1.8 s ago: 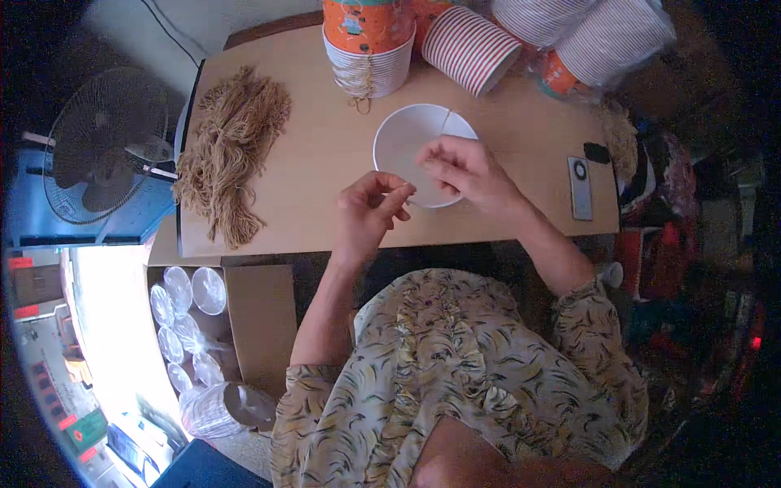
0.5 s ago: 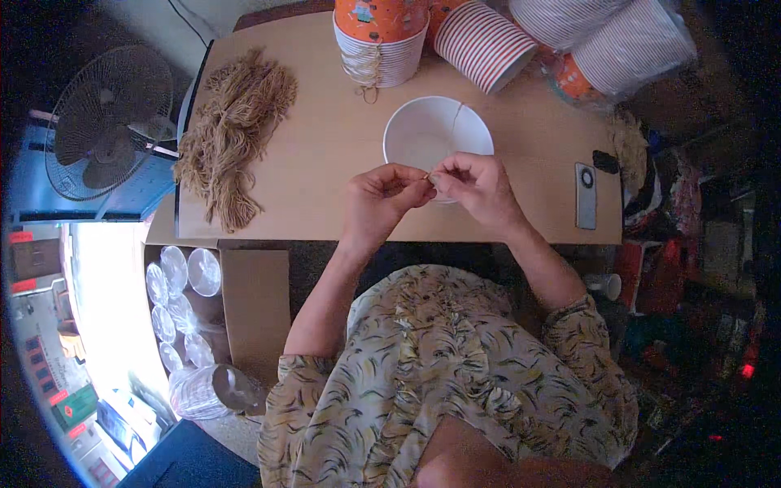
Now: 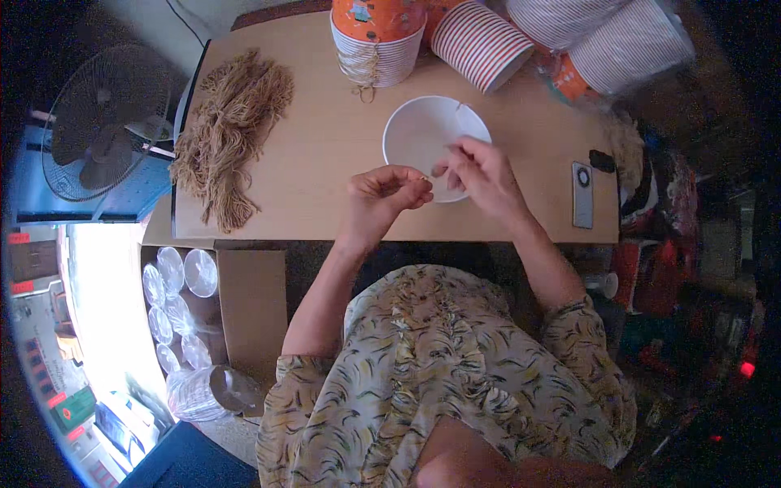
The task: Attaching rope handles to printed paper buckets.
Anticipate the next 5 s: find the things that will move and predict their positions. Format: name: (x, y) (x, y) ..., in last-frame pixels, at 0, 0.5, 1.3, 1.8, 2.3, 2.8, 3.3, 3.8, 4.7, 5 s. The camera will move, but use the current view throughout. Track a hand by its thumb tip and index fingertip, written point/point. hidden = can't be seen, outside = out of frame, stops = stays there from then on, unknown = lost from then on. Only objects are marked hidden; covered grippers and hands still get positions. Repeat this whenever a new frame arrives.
right hand: (442, 156)/(437, 164) (430, 175)/(426, 178) (438, 185)/(440, 188) (436, 184)/(439, 188) (439, 183)/(437, 186) (445, 168)/(442, 180) (439, 180)/(437, 184) (443, 180)/(438, 182) (444, 183)/(442, 187) (449, 169)/(441, 176)

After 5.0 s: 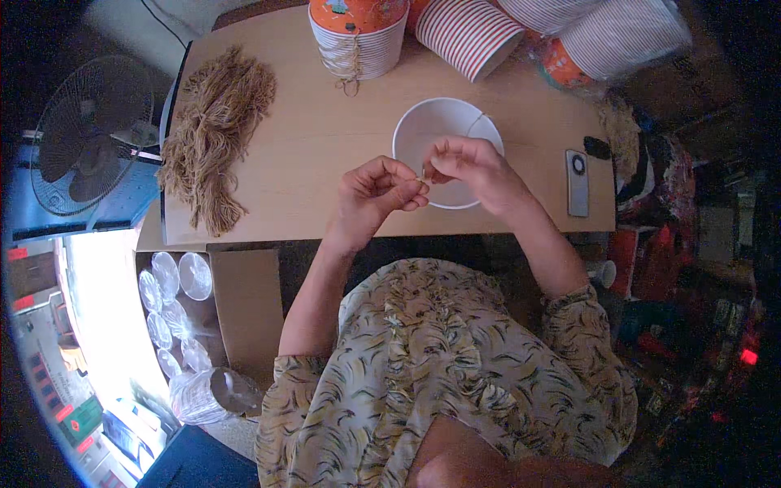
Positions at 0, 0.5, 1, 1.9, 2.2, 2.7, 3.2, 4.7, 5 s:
orange printed paper bucket: (447, 142) (447, 142) (447, 142) (447, 142) (447, 142) (447, 142) (447, 142) (480, 162) (467, 137)
piece of jute twine: (426, 179) (426, 177) (427, 179) (427, 180) (430, 183) (430, 183) (428, 174) (473, 165) (444, 101)
left hand: (414, 184)/(414, 178) (415, 183)/(417, 178) (415, 184)/(416, 179) (414, 183)/(416, 180) (418, 185)/(418, 180) (418, 185)/(420, 181) (412, 180)/(417, 176) (436, 205)/(440, 194) (396, 147)/(405, 147)
right hand: (438, 163)/(430, 170) (433, 174)/(428, 179) (435, 173)/(428, 179) (430, 174)/(428, 178) (432, 177)/(430, 182) (431, 177)/(429, 183) (433, 168)/(431, 171) (498, 150)/(498, 149) (464, 130)/(457, 57)

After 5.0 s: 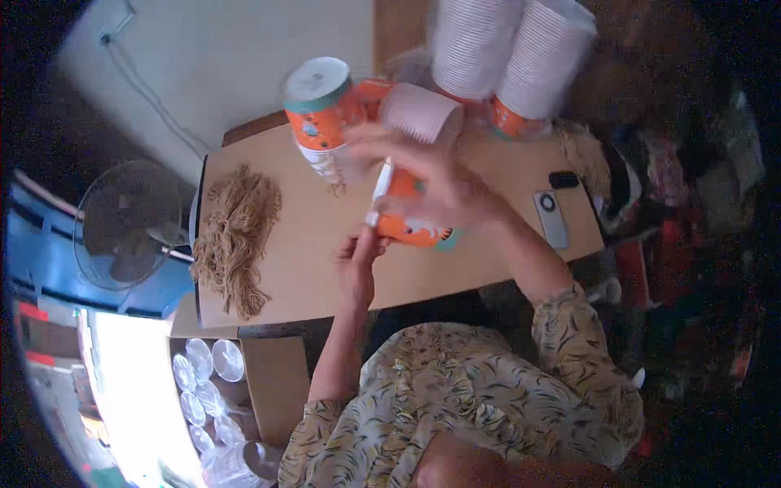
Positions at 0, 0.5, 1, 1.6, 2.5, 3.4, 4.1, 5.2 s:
orange printed paper bucket: (412, 210) (411, 162) (357, 23) (323, 55) (324, 104) stops
orange printed paper bucket: hidden hidden hidden hidden hidden hidden (441, 131) (450, 206)
piece of jute twine: (390, 188) (318, 117) (251, 55) (272, 100) (308, 152) hidden hidden hidden
left hand: (371, 230)/(378, 229) (348, 206)/(355, 201) (253, 70)/(253, 52) (277, 107)/(268, 91) (305, 137)/(298, 125) (299, 166)/(294, 163) (430, 135)/(428, 118) (427, 225)/(433, 208)
right hand: (391, 206)/(374, 161) (436, 219)/(455, 106) (389, 14)/outside (337, 41)/(284, 2) (332, 100)/(280, 68) (323, 106)/(287, 65) (443, 127)/(436, 130) (450, 237)/(453, 230)

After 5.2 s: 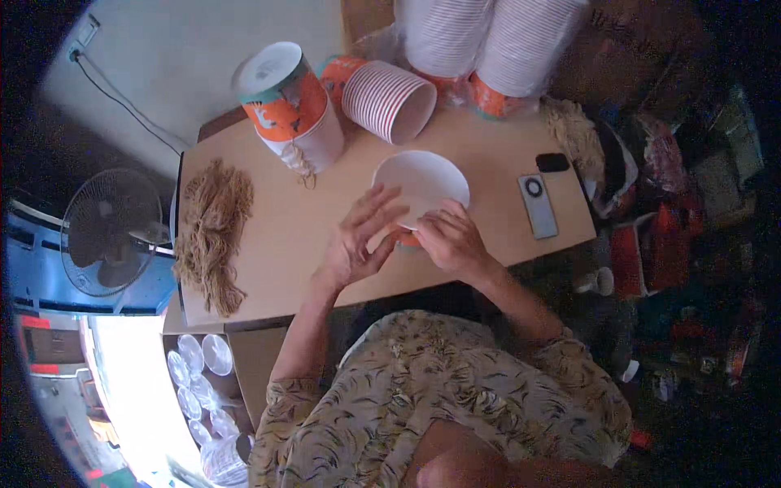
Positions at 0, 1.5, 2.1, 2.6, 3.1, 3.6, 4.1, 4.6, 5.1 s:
orange printed paper bucket: (420, 198) (370, 274) (340, 324) (337, 322) (346, 248) stops
piece of jute twine: hidden hidden hidden hidden hidden hidden (263, 300) (386, 333) (403, 328)
left hand: (392, 222)/(397, 204) (367, 254)/(374, 236) (361, 273)/(365, 264) (343, 267)/(345, 258) (285, 204)/(301, 194) (235, 266)/(233, 270) (296, 305)/(293, 304) (370, 343)/(369, 337) (390, 337)/(387, 333)
right hand: (421, 232)/(423, 225) (417, 318)/(439, 230) (417, 359)/(423, 272) (403, 348)/(407, 268) (373, 277)/(385, 236) (388, 290)/(403, 260) (375, 292)/(376, 285) (394, 328)/(399, 327) (416, 301)/(417, 284)

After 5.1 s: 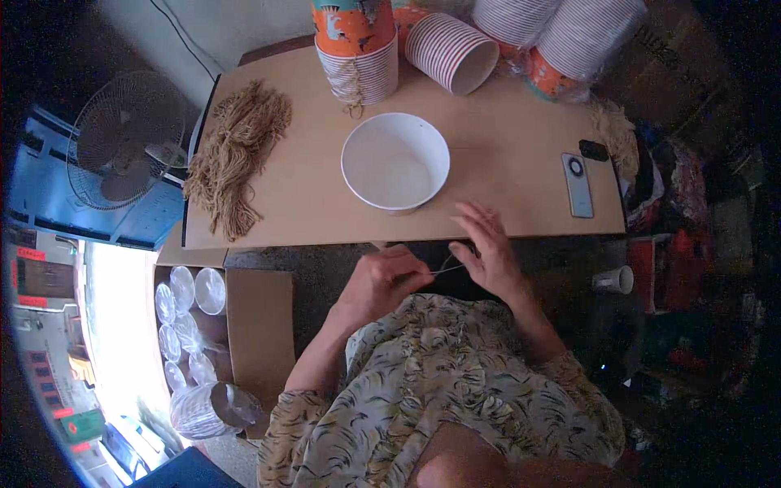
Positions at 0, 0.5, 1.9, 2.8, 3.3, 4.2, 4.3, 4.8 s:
orange printed paper bucket: (395, 162) (395, 162) (389, 204) (406, 211) (407, 208) (380, 181) (381, 179) (386, 171)
piece of jute twine: (442, 268) (439, 261) (434, 263) (425, 266) (424, 266) (450, 264) (445, 267) (422, 265)
left hand: (425, 277)/(422, 271) (429, 267)/(427, 260) (385, 269)/(395, 252) (394, 276)/(404, 259) (395, 272)/(405, 256) (385, 244)/(402, 227) (384, 238)/(402, 222) (383, 228)/(402, 211)
right hand: (458, 243)/(461, 226) (444, 258)/(443, 258) (428, 230)/(430, 235) (427, 243)/(433, 247) (428, 244)/(432, 245) (438, 233)/(443, 229) (431, 237)/(433, 232) (417, 229)/(413, 238)

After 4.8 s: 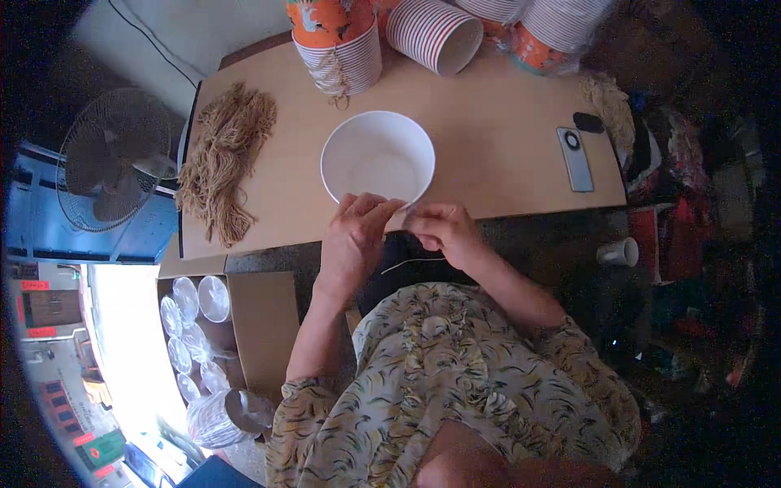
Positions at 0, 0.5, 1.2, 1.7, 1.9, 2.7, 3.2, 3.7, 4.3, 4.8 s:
orange printed paper bucket: (377, 161) (376, 135) stops
piece of jute twine: (422, 254) (427, 192) (433, 180) (434, 180) (431, 181) (418, 180) (409, 186) (407, 181) (403, 177) (411, 180)
left hand: (379, 220)/(397, 200) (413, 186)/(420, 181) (419, 177)/(418, 189) (421, 181)/(421, 189) (416, 185)/(419, 186) (404, 190)/(411, 179) (400, 190)/(398, 181) (383, 179)/(386, 177) (392, 182)/(397, 175) (402, 189)/(405, 183)
right hand: (414, 218)/(411, 226) (432, 215)/(435, 219) (443, 193)/(443, 182) (445, 187)/(444, 180) (450, 181)/(450, 181) (428, 168)/(428, 174) (414, 176)/(416, 183) (421, 171)/(416, 171) (410, 187)/(412, 182) (415, 180)/(417, 186)

